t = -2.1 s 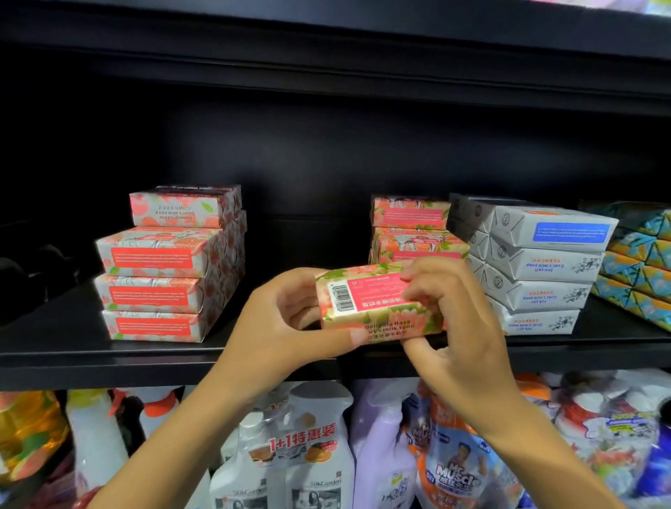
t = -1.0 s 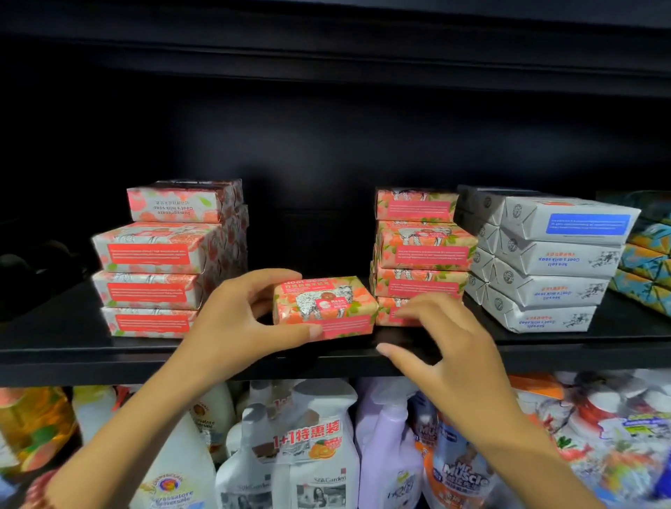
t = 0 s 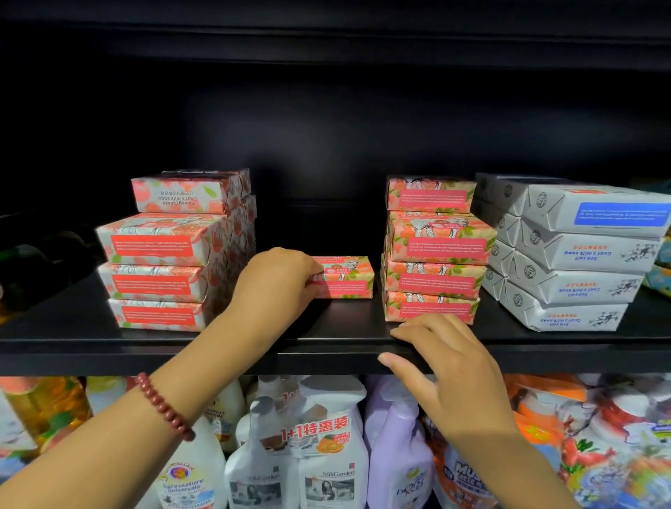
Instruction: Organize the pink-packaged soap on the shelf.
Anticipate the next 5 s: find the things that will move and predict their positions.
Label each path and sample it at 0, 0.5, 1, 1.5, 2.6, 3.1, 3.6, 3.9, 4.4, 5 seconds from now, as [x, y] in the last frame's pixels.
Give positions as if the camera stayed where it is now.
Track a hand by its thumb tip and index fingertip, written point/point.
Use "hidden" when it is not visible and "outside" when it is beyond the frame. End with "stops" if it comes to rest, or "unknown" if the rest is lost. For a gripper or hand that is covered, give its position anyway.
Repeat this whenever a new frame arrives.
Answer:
pink floral soap bar: [438, 238] [438, 238] [430, 239] [480, 325] [442, 325] [447, 322] [442, 312] [400, 254] [326, 216] [332, 222]
pink floral soap bar: [434, 279] [434, 279] [434, 279] [434, 279] [340, 262] [343, 249] [338, 248] [336, 253] stops
left hand: [328, 279]/[320, 269] [338, 289]/[329, 257] [372, 345]/[356, 317] [405, 279]/[391, 227] [341, 274]/[313, 228] [341, 257]/[319, 221] [334, 258]/[312, 219] [317, 272]/[306, 237] [329, 344]/[325, 322] [326, 345]/[326, 322]
right hand: [385, 351]/[399, 336] [397, 342]/[403, 324] [424, 276]/[437, 221] [488, 338]/[489, 300] [447, 337]/[450, 295] [452, 335]/[454, 292] [449, 326]/[454, 283] [400, 272]/[413, 230] [329, 230]/[333, 200] [333, 231]/[340, 211]

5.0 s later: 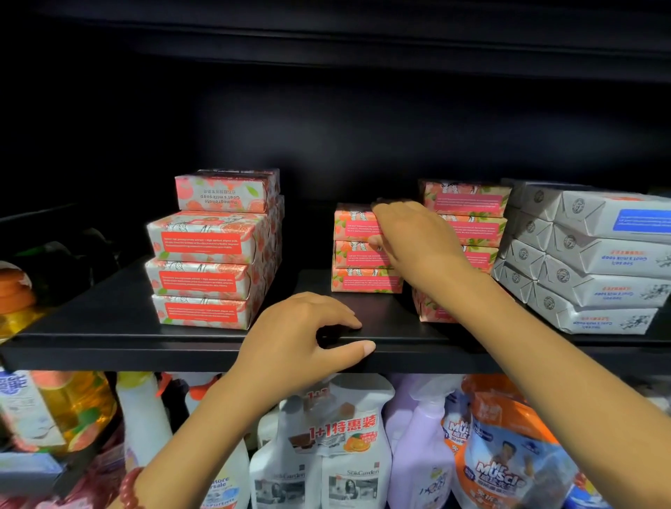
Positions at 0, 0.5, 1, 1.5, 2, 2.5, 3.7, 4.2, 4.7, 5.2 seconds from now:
pink floral soap bar: [433, 309] [433, 309] [464, 308] [522, 316] [527, 309] [508, 300] [400, 301] [372, 297] [367, 293] [379, 300]
pink floral soap bar: [464, 198] [464, 198] [464, 198] [464, 198] [462, 198] [411, 175] [377, 195] stops
pink floral soap bar: [473, 231] [473, 231] [473, 231] [473, 231] [473, 231] [473, 231] [473, 231] [473, 231] [473, 231] [450, 229]
left hand: [370, 344]/[364, 321] [372, 344]/[365, 323] [384, 347]/[365, 326] [462, 216]/[438, 157] [466, 212]/[439, 169] [422, 191]/[390, 150] [342, 304]/[330, 300] [335, 331]/[317, 328] [349, 330]/[331, 332] [378, 334]/[359, 339]
right hand: [366, 232]/[372, 213] [445, 267]/[451, 254] [433, 335]/[443, 272] [466, 345]/[478, 276] [467, 344]/[482, 276] [460, 333]/[458, 269] [374, 327]/[388, 261] [371, 310]/[370, 273] [369, 295]/[374, 263] [447, 257]/[462, 215]

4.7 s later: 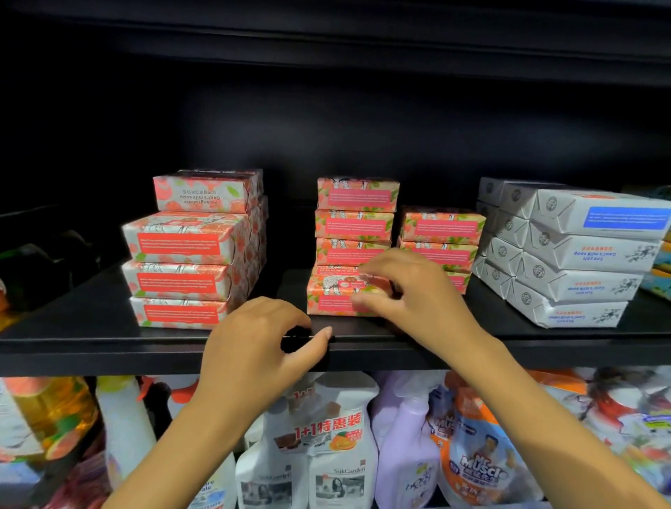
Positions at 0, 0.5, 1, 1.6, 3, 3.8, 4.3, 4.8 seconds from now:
pink floral soap bar: [442, 226] [431, 228] [468, 295] [521, 326] [450, 324] [353, 231] [345, 234] [355, 240]
pink floral soap bar: [445, 256] [445, 256] [445, 256] [442, 251] [365, 271] [351, 274] stops
pink floral soap bar: [457, 282] [457, 282] [457, 282] [457, 282] [457, 282] [457, 282] [457, 282] [426, 276]
left hand: [330, 329]/[314, 331] [359, 333]/[341, 337] [383, 282]/[370, 274] [430, 267]/[438, 237] [348, 294]/[358, 255] [348, 342]/[334, 329] [347, 343]/[335, 332] [356, 338]/[333, 336]
right hand: [352, 294]/[357, 262] [429, 256]/[443, 214] [476, 316]/[480, 286] [530, 349]/[531, 314] [469, 338]/[460, 303] [370, 253]/[368, 215] [345, 248]/[358, 214] [419, 287]/[417, 260]

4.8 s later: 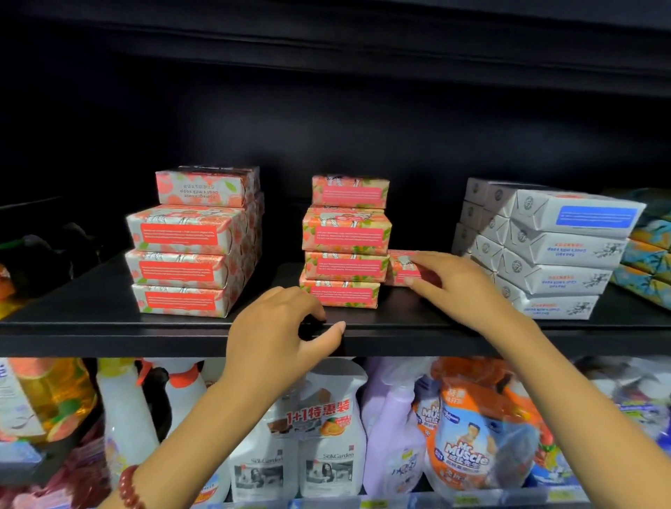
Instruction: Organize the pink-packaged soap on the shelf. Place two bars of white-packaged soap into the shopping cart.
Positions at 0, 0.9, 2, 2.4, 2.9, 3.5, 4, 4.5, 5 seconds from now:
pink floral soap bar: [411, 269] [448, 210] [345, 199] stops
white goat soap bar: [577, 212] [577, 212] [577, 212] [577, 212] [581, 219] [535, 264] [542, 273] [532, 279] [518, 281]
left hand: [344, 325]/[323, 323] [345, 322]/[326, 325] [344, 324]/[327, 328] [448, 331]/[429, 331] [487, 301]/[469, 310] [505, 256]/[498, 267] [532, 291]/[487, 248] [520, 323]/[487, 257] [519, 325]/[471, 247]
right hand: [406, 281]/[405, 255] [423, 223]/[452, 182] [351, 211]/[366, 166] [551, 238]/[580, 192] [582, 237]/[590, 205] [535, 290]/[552, 234] [534, 297]/[553, 257] [539, 328]/[547, 228] [507, 301]/[528, 252]

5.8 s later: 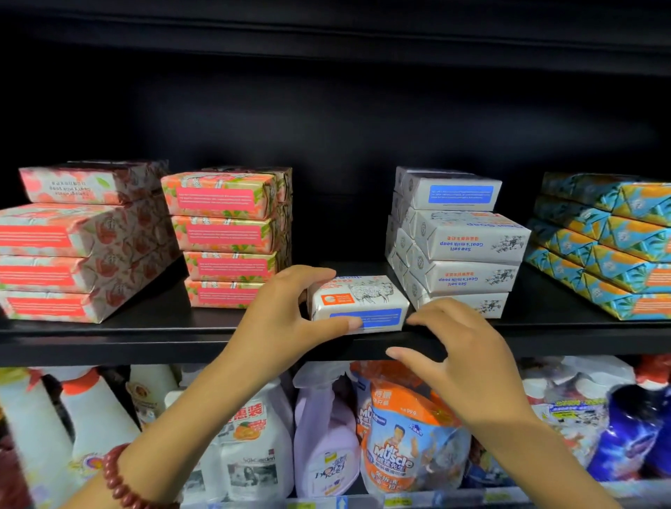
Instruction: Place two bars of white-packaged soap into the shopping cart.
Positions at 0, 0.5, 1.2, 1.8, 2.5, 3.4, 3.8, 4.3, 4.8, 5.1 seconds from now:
white goat soap bar: [359, 303] [360, 286] [386, 285] stops
white goat soap bar: [471, 236] [471, 236] [464, 236] [404, 272] [397, 282] [387, 287] [376, 276] [366, 254] [361, 249] [362, 246]
left hand: [357, 326]/[339, 274] [347, 296]/[333, 301] [363, 314]/[347, 322] [393, 268]/[392, 294] [377, 310]/[363, 252] [374, 313]/[361, 240] [383, 313]/[354, 253] [373, 264]/[350, 242] [350, 252]/[342, 229] [371, 288]/[362, 278]
right hand: [390, 351]/[407, 324] [399, 358]/[409, 335] [455, 271]/[473, 219] [427, 270]/[422, 245] [418, 287]/[426, 255] [397, 310]/[405, 268] [407, 307]/[422, 261] [396, 355]/[402, 335] [395, 357]/[401, 338] [444, 292]/[461, 254]

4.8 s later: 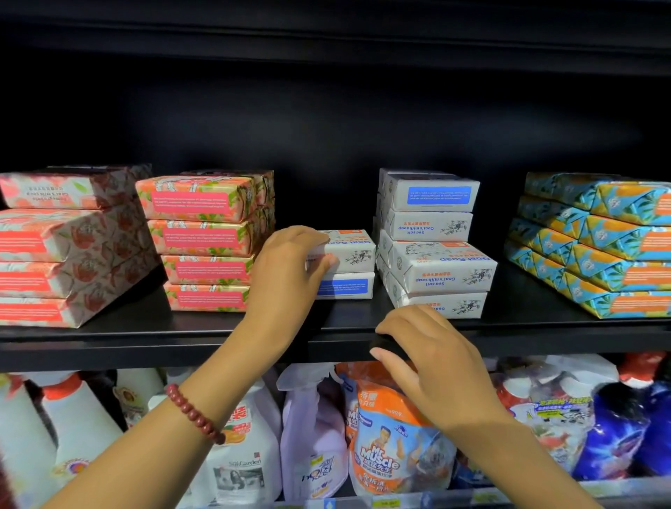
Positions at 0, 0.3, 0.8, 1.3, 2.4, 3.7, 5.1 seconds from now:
white goat soap bar: [441, 265] [441, 265] [418, 285] [376, 283] [545, 274] [533, 297] [533, 297]
white goat soap bar: [440, 303] [440, 303] [440, 303] [440, 303] [440, 303] [426, 293] [459, 300]
left hand: [331, 254]/[323, 231] [349, 289]/[341, 280] [359, 266]/[354, 295] [371, 287]/[357, 264] [405, 334]/[380, 305] [395, 338]/[378, 309] [437, 264]/[435, 272]
right hand: [375, 358]/[381, 339] [421, 293]/[437, 255] [438, 291]/[432, 264] [387, 305]/[404, 252] [556, 281]/[572, 267] [418, 325]/[432, 273] [527, 259]/[524, 258]

